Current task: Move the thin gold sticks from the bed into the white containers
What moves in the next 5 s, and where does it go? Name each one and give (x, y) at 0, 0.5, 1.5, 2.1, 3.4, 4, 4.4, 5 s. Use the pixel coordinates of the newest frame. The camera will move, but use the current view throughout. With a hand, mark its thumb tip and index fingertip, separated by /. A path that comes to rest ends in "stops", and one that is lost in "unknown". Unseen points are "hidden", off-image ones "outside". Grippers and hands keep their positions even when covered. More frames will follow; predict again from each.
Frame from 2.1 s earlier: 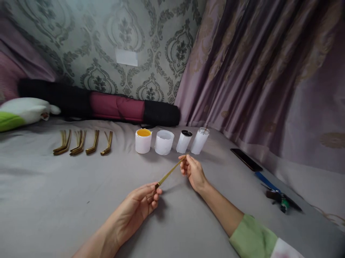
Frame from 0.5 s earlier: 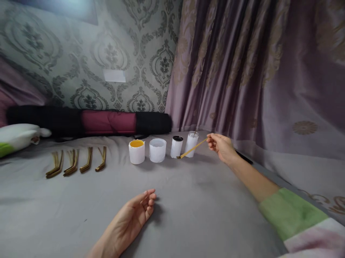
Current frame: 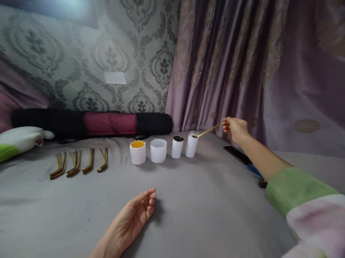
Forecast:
thin gold stick: (209, 130) (208, 123) (198, 130) (197, 132) stops
right hand: (226, 119)/(224, 120) (224, 110)/(221, 113) (200, 121)/(200, 124) (196, 128)/(196, 130) (198, 129)/(198, 131) (203, 128)/(202, 129) (203, 134)/(202, 134) (181, 155)/(180, 157)

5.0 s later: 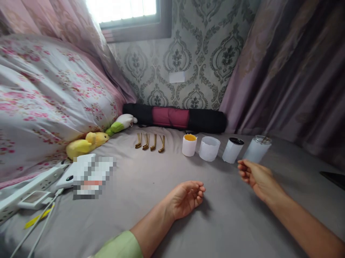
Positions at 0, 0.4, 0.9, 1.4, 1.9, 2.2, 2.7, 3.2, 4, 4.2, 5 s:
left hand: (200, 188)/(201, 184) (200, 188)/(202, 184) (197, 182)/(199, 182) (188, 171)/(188, 172) (169, 155)/(170, 156) (166, 152)/(167, 152) (163, 146)/(163, 146) stops
right hand: (242, 162)/(240, 163) (213, 166)/(211, 171) (211, 170)/(208, 174) (213, 170)/(209, 175) (213, 170)/(209, 175) (213, 171)/(208, 176) stops

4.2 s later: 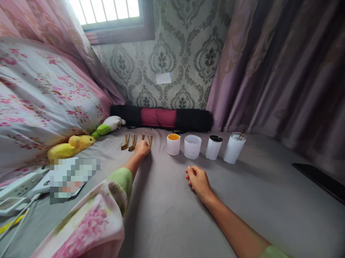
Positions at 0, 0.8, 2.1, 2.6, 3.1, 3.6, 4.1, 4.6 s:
thin gold stick: hidden hidden hidden (151, 142) (152, 142) (154, 143) (157, 146) (158, 146)

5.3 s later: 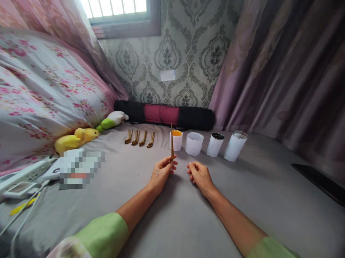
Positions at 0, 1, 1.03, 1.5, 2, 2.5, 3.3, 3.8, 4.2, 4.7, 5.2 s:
thin gold stick: (172, 142) (185, 143) (185, 143) (185, 159) (194, 158) (194, 160) (194, 161) (197, 159) (196, 160) stops
left hand: (175, 162)/(177, 157) (175, 165)/(179, 160) (175, 165)/(179, 160) (175, 168)/(180, 163) (174, 169)/(179, 166) (174, 170)/(179, 167) (174, 165)/(177, 165) (176, 165)/(179, 168) (177, 167)/(180, 169) (178, 172)/(180, 171) (178, 173)/(181, 172)

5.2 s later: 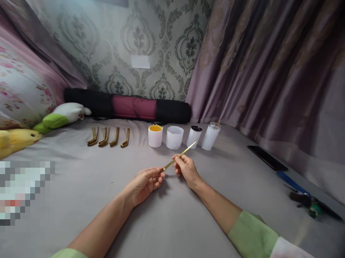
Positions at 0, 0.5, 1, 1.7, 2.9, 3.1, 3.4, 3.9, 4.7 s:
thin gold stick: (178, 156) (173, 162) (174, 161) (173, 161) (222, 138) (232, 129) (239, 117) (235, 115) (222, 120)
left hand: (162, 171)/(164, 169) (162, 170)/(164, 169) (160, 170)/(163, 168) (159, 169)/(161, 167) (156, 168)/(159, 166) stops
right hand: (176, 157)/(173, 158) (186, 151)/(183, 153) (195, 147)/(190, 149) (196, 147)/(192, 149) (249, 126)/(245, 127) (261, 117)/(256, 119) (272, 103)/(263, 104) (261, 97)/(253, 101) (232, 110)/(227, 114)

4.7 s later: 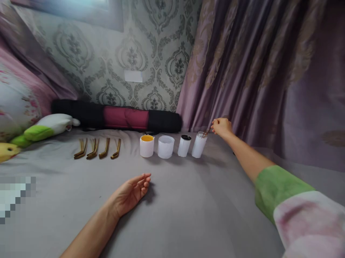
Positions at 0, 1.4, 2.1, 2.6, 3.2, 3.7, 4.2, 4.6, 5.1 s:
right hand: (215, 120)/(211, 124) (208, 128)/(207, 132) (209, 129)/(207, 132) (208, 129)/(207, 132) (212, 126)/(210, 129) (211, 131)/(209, 134) (200, 146)/(198, 149) (182, 156)/(181, 160) (169, 161)/(168, 166)

